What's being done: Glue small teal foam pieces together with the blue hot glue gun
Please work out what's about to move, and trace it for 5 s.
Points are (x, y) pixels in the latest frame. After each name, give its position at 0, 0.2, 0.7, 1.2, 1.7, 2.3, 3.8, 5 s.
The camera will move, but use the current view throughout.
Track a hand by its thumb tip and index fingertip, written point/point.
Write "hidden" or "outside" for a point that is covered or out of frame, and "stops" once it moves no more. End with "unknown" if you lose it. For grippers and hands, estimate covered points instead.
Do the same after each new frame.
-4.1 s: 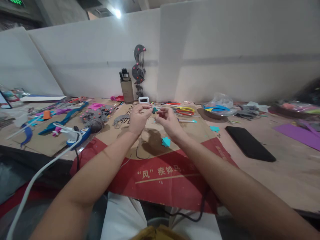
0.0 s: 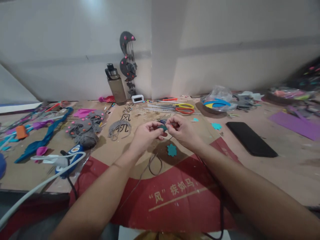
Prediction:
blue hot glue gun: (164, 121) (164, 121) (164, 121) (164, 121) (164, 121) (174, 128) (167, 116) (165, 119)
small teal foam piece with grey yarn: (164, 127) (164, 129) (164, 128) (161, 127) (144, 118) (119, 107) (144, 118) (145, 118)
left hand: (166, 129)/(164, 127) (166, 128)/(164, 129) (166, 129)/(165, 127) (161, 131)/(162, 132) (143, 117)/(142, 117) (117, 107)/(116, 109) (144, 115)/(142, 116) (145, 115)/(142, 117)
right hand: (167, 127)/(167, 127) (166, 128)/(166, 128) (166, 127)/(165, 128) (164, 130)/(163, 130) (158, 136)/(152, 134) (171, 125)/(171, 133) (167, 128)/(166, 121) (166, 130)/(163, 124)

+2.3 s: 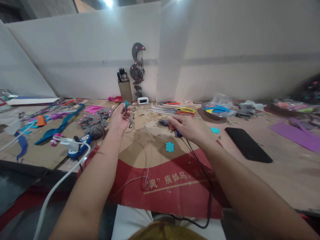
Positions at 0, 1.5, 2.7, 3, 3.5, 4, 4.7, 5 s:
blue hot glue gun: (173, 126) (168, 115) (165, 117) stops
small teal foam piece with grey yarn: (126, 104) (147, 115) stops
left hand: (125, 104)/(123, 105) (147, 112)/(145, 114) stops
right hand: (169, 122)/(169, 129) (167, 125)/(166, 118) (165, 126)/(163, 121) stops

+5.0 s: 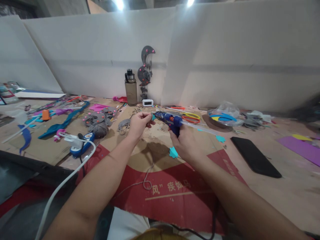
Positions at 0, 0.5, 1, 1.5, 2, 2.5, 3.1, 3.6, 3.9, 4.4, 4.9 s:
blue hot glue gun: (171, 121) (181, 115) (182, 127) (187, 131) stops
small teal foam piece with grey yarn: (154, 117) (154, 116) (156, 117) (160, 121) (165, 126) (167, 127) (167, 128) (165, 126) (165, 126) (166, 127) (167, 129)
left hand: (154, 115)/(151, 116) (153, 114)/(151, 115) (156, 116)/(154, 117) (162, 123)/(163, 123) (165, 125)/(165, 125) (168, 128)/(168, 127) (168, 128)/(166, 129) (165, 125)/(164, 126) (165, 124)/(164, 126) (166, 125)/(165, 127) (168, 126)/(166, 128)
right hand: (171, 130)/(170, 124) (177, 126)/(177, 122) (184, 127)/(187, 127) (163, 125)/(168, 123) (170, 123)/(169, 124) (170, 123)/(169, 124) (169, 124)/(168, 125) stops

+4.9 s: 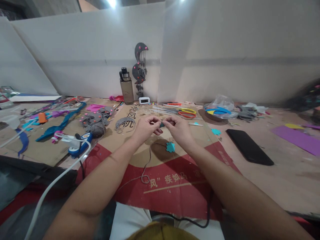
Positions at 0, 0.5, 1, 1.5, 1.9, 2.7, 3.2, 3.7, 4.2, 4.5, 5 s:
small teal foam piece with grey yarn: (162, 125) (162, 128) (161, 127) (153, 118) (137, 107) (146, 113) (148, 117) (150, 117) (161, 121) (164, 123) (166, 124)
left hand: (163, 122)/(162, 124) (163, 125)/(162, 125) (159, 125)/(160, 126) (152, 115)/(151, 117) (135, 106)/(133, 107) (144, 112)/(141, 113) (147, 115)/(145, 117) (150, 114)/(148, 116) (160, 120)/(160, 121) (161, 122)/(161, 123) (161, 119)/(164, 122)
right hand: (164, 121)/(164, 124) (164, 123)/(164, 126) (163, 123)/(163, 123) (164, 126)/(161, 128) (164, 126)/(162, 127) (161, 128)/(158, 127) unknown

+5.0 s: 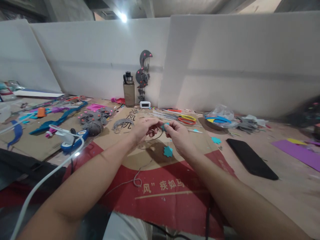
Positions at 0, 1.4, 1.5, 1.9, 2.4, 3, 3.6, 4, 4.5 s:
blue hot glue gun: (181, 128) (181, 128) (180, 129) (178, 130) (181, 109) (171, 116) (167, 118) stops
small teal foam piece with grey yarn: (165, 126) (152, 114) (150, 112) (146, 112) (148, 115) (149, 116) stops
left hand: (160, 121)/(163, 124) (150, 112)/(148, 113) (148, 111)/(146, 112) (145, 111)/(143, 112) (147, 114)/(145, 115) (147, 114)/(146, 116) stops
right hand: (164, 124)/(166, 129) (162, 126)/(160, 134) (171, 120)/(169, 127) (177, 135)/(180, 135) (178, 123)/(178, 114) (168, 124)/(168, 115) (167, 126)/(167, 121) stops

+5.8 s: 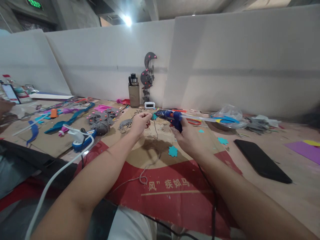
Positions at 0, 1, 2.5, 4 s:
blue hot glue gun: (173, 118) (186, 129) hidden hidden
small teal foam piece with grey yarn: (154, 117) (165, 121) (167, 124) (167, 127)
left hand: (153, 114)/(151, 117) (163, 121)/(164, 120) (168, 122)/(165, 123) (168, 123)/(166, 127)
right hand: (172, 126)/(172, 120) (164, 127)/(171, 125) (169, 123)/(169, 125) (168, 125)/(168, 127)

